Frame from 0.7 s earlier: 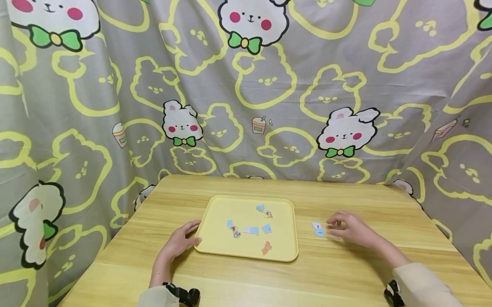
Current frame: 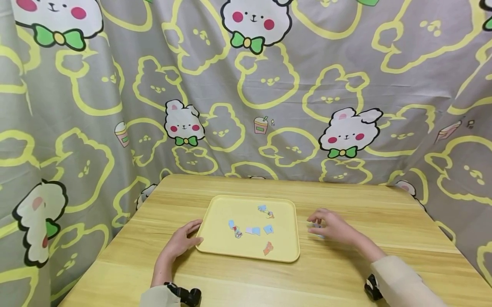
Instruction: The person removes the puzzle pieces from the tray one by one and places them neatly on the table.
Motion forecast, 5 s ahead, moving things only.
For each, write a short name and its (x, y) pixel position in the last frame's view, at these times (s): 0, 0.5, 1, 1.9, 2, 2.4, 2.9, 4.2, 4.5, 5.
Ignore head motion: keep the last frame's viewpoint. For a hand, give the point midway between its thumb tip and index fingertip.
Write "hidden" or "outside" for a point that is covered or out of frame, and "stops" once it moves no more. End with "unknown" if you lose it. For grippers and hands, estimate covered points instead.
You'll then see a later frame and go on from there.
small light blue puzzle piece: (268, 229) (268, 229) (268, 229) (268, 229) (268, 229) (268, 230) (268, 229) (270, 220) (271, 219) (279, 219)
right hand: (310, 228) (293, 228) (282, 229) (270, 232) (271, 232) (272, 232) (272, 231) (272, 223) (274, 223) (282, 223)

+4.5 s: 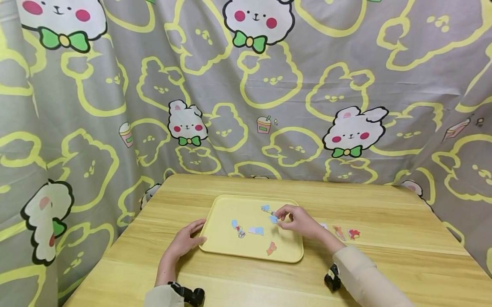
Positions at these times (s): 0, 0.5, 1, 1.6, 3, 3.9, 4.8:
small light blue puzzle piece: (274, 219) (282, 219) (295, 220) (311, 221) (349, 226) (369, 230) (372, 234)
right hand: (277, 223) (285, 223) (297, 223) (314, 224) (353, 229) (374, 234) (377, 238)

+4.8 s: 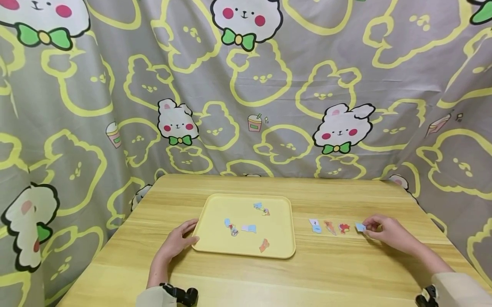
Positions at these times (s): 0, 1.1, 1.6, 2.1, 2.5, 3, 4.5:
right hand: (366, 232) (364, 234) (356, 228) (338, 224) (321, 223) (299, 228) (267, 245)

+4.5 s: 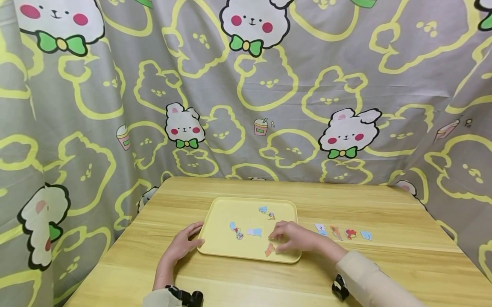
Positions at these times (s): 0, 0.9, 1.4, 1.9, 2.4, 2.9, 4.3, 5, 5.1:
orange puzzle piece: (270, 249) (270, 250) (272, 243) (274, 240) (284, 239) (294, 239) (325, 245) stops
right hand: (273, 248) (271, 250) (272, 244) (273, 242) (285, 241) (295, 240) (327, 247) stops

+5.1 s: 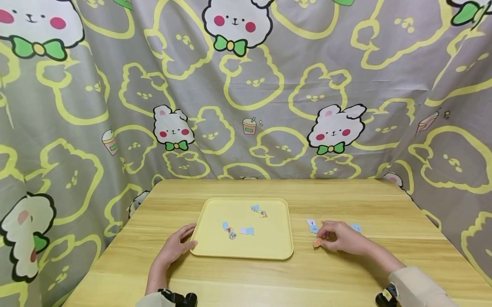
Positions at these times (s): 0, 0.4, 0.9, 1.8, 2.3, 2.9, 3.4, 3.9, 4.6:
right hand: (320, 243) (321, 245) (320, 245) (319, 244) (310, 235) (290, 227) (276, 221) (267, 217) (264, 220)

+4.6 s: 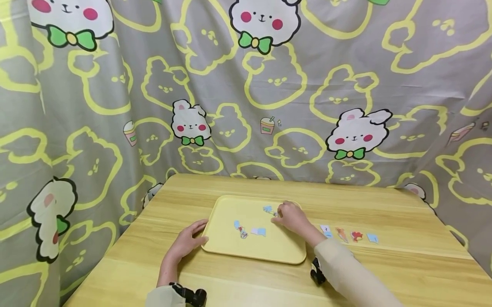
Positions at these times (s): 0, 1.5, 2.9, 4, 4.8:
long blue multicolored puzzle piece: (271, 212) (268, 204) (280, 211) (309, 224) (334, 237)
right hand: (277, 222) (273, 209) (286, 217) (315, 231) (341, 246)

